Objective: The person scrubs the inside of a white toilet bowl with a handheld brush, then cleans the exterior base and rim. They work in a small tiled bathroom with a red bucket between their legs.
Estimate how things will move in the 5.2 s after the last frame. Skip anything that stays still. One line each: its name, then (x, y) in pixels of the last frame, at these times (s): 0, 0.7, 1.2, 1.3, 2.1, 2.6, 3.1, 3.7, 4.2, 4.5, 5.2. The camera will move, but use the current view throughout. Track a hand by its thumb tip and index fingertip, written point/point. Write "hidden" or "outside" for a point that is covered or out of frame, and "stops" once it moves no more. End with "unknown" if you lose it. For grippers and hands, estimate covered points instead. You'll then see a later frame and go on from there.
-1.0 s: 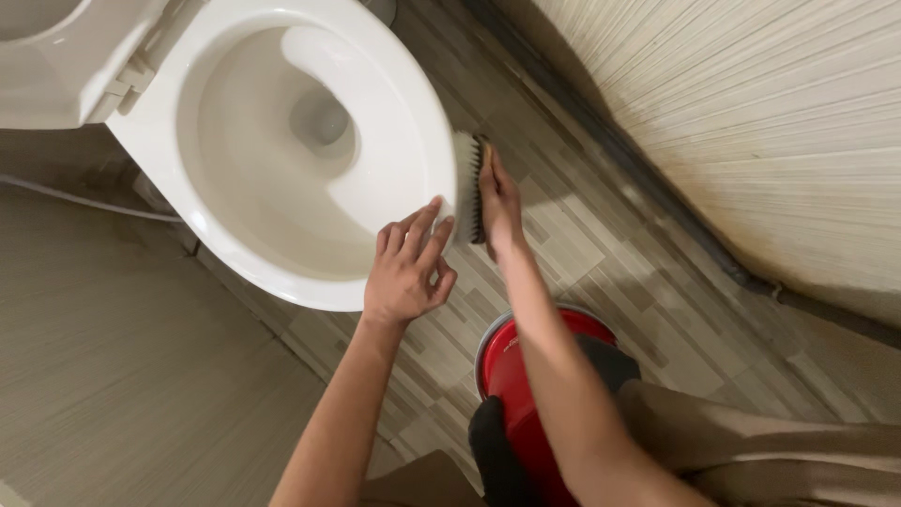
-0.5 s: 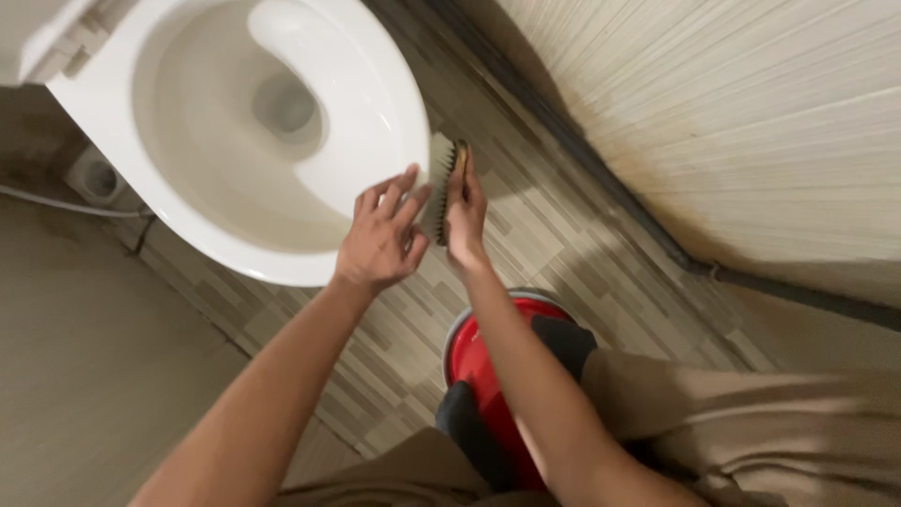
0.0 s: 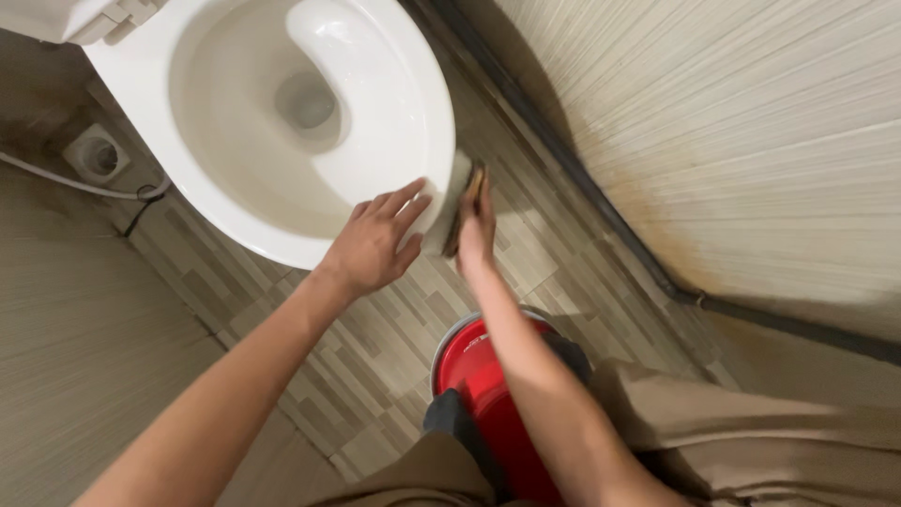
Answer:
wooden scrub brush with white bristles: (459, 206) (407, 292) (320, 295) (277, 290) (319, 275) (231, 251) (235, 266) (223, 254) (253, 279) (177, 189) (241, 244)
left hand: (418, 238)/(426, 194) (402, 335)/(379, 329) (300, 303)/(294, 285) (261, 302)/(244, 288) (297, 280)/(277, 272) (226, 262)/(199, 254) (226, 277)/(198, 266) (227, 264)/(191, 254) (236, 286)/(213, 269) (162, 197)/(133, 180) (221, 254)/(202, 247)
right hand: (466, 185)/(485, 159) (420, 282)/(447, 254) (395, 309)/(400, 299) (408, 298)/(413, 291) (348, 206)/(371, 217) (357, 226)/(352, 241) (354, 224)/(354, 235) (337, 227)/(342, 223) (331, 229)/(341, 230) stops

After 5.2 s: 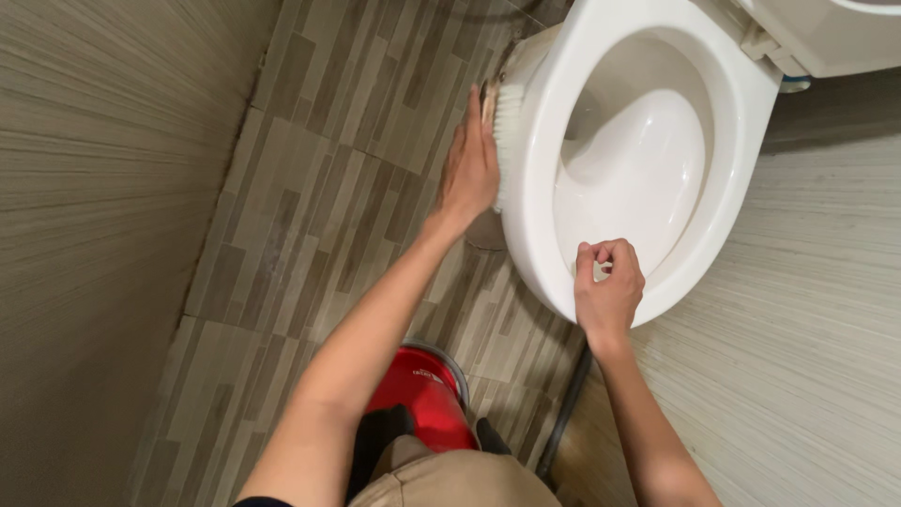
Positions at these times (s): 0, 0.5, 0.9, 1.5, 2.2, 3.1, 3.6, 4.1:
wooden scrub brush with white bristles: (503, 141) (503, 255) (495, 239) (556, 323) (611, 336) (586, 320) (605, 297) (663, 299)
left hand: (488, 126)/(468, 88) (498, 250)/(464, 214) (491, 234)/(456, 201) (551, 331)/(510, 281) (507, 302)/(494, 254) (551, 246)/(546, 132) (551, 250)/(560, 141) (553, 249)/(562, 144)
right hand: (586, 245)/(599, 264) (589, 241)/(602, 262) (609, 245)/(612, 261) (549, 371)/(543, 329) (636, 360)/(642, 345) (613, 333)/(609, 314) (629, 311)/(625, 292) (651, 310)/(682, 308)

